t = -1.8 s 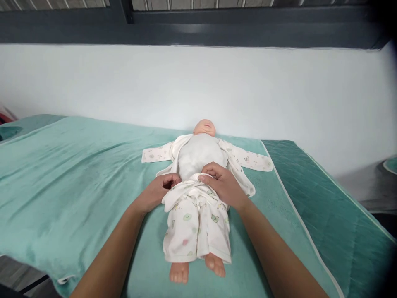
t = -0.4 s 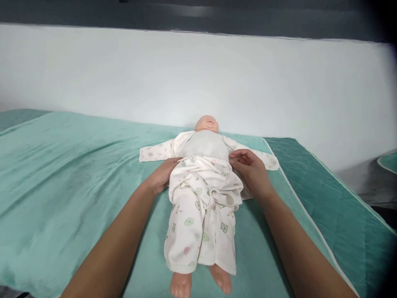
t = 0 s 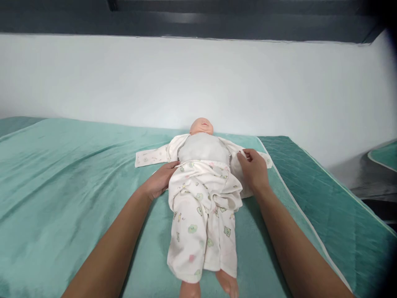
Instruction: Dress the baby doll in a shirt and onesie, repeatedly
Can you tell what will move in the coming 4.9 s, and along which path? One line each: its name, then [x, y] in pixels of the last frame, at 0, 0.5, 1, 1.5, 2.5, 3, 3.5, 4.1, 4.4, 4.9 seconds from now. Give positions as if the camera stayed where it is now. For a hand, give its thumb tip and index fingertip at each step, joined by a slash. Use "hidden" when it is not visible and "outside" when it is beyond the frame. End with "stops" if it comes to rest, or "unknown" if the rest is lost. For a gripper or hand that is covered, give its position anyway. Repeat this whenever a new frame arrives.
white patterned baby pants: [204, 213] [203, 214] [202, 212] [205, 207] [204, 210] [207, 206] [207, 203] [205, 211] [205, 209] [203, 202]
white patterned baby shirt: [232, 155] [227, 145] stops
left hand: [186, 171]/[189, 164] [188, 170]/[191, 165] [189, 170]/[192, 164] [185, 168]/[190, 160] [188, 174]/[193, 168] [186, 163]/[191, 165] [187, 166]/[186, 162] [192, 162]/[192, 159] [190, 151]/[188, 153] [175, 144]/[172, 147]
right hand: [241, 154]/[241, 154] [223, 171]/[228, 170] [217, 158]/[222, 163] [224, 150]/[228, 153] [225, 174]/[225, 164] [224, 164]/[227, 157] [222, 159]/[225, 155] [208, 164]/[212, 158] [201, 159]/[208, 164] [223, 146]/[216, 146]

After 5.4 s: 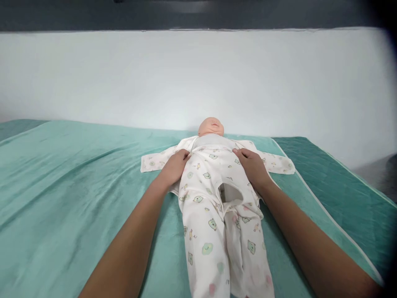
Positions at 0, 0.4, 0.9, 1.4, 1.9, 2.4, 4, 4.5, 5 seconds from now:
white patterned baby pants: [221, 215] [222, 216] [223, 217] [226, 215] [229, 215] [229, 215] [225, 213] [221, 211] [220, 208]
left hand: [192, 156]/[192, 160] [194, 158]/[194, 159] [196, 165]/[196, 159] [194, 169]/[194, 161] [205, 171]/[208, 163] [207, 168]/[206, 157] [208, 159]/[207, 154] unknown
right hand: [233, 150]/[238, 162] [238, 165]/[237, 162] [240, 163]/[243, 165] [241, 162]/[238, 160] [237, 169]/[229, 165] [235, 166]/[227, 158] [232, 165]/[228, 166] [232, 160]/[230, 162] [232, 157]/[228, 154]

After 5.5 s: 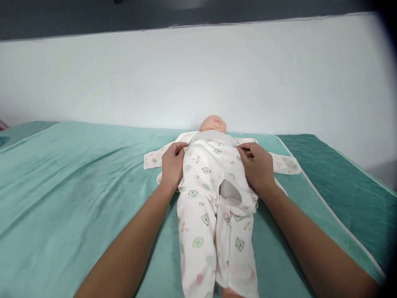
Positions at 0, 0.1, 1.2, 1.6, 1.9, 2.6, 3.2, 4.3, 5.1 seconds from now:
white patterned baby pants: [216, 211] [215, 212] [212, 202] [212, 201] [213, 202] [214, 204] [211, 201] [205, 229] [211, 224]
left hand: [187, 148]/[188, 145] [188, 144]/[190, 141] [209, 135]/[204, 137] [204, 132]/[198, 135] [204, 134]/[200, 136] [200, 135]/[206, 136] [185, 168]/[189, 156] [166, 243]/[174, 234] [165, 242]/[175, 233]
right hand: [239, 149]/[236, 149] [236, 149]/[232, 149] [222, 141]/[227, 148] [218, 135]/[224, 140] [218, 135]/[221, 140] [220, 136]/[215, 137] [246, 170]/[239, 158] outside outside

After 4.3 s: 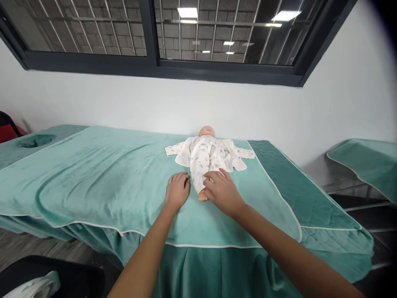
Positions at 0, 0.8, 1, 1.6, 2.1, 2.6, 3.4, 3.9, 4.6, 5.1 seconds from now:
left hand: [188, 181]/[191, 179] [187, 181]/[191, 179] [187, 181]/[191, 178] [187, 180]/[191, 178] [187, 180]/[191, 178] [187, 180]/[191, 178] [185, 180]/[190, 178] [185, 180]/[189, 178] [199, 169]/[203, 160] [204, 168]/[204, 164]
right hand: [207, 188]/[205, 189] [211, 193]/[209, 192] [213, 192]/[211, 195] [230, 191]/[225, 186] [227, 189]/[223, 188] [227, 196]/[221, 192] [210, 153]/[212, 150] [211, 156]/[209, 156] [225, 164]/[221, 164] [217, 171]/[215, 169]

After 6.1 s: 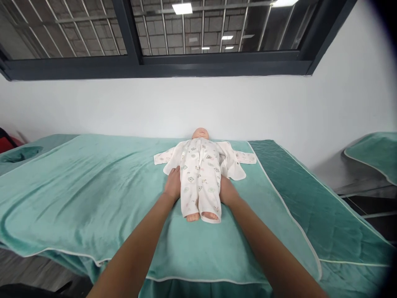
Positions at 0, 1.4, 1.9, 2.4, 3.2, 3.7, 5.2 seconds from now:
white patterned baby shirt: [230, 159] [228, 164] [212, 163] [199, 161] [201, 170] stops
left hand: [190, 177]/[191, 175] [165, 167]/[163, 168] [164, 165]/[165, 169] [197, 167]/[202, 164] [198, 138]/[201, 138] [197, 139]/[199, 140] [198, 137]/[198, 139]
right hand: [210, 184]/[207, 179] [236, 155]/[238, 162] [203, 138]/[207, 145] [201, 141]/[206, 145] [203, 136]/[202, 139] [202, 140]/[201, 141] [200, 141]/[198, 140]

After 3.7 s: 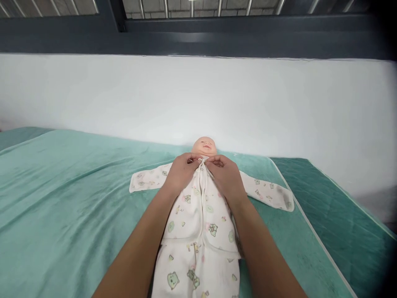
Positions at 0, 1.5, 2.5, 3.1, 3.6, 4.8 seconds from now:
left hand: [201, 160]/[204, 160] [203, 158]/[203, 159] [198, 164]/[206, 160] [195, 166]/[205, 164] [197, 177]/[204, 173] [203, 173]/[205, 179]
right hand: [208, 162]/[206, 163] [206, 165]/[202, 161] [214, 165]/[205, 166] [211, 169]/[201, 165] [210, 186]/[212, 175] [210, 176]/[208, 173]

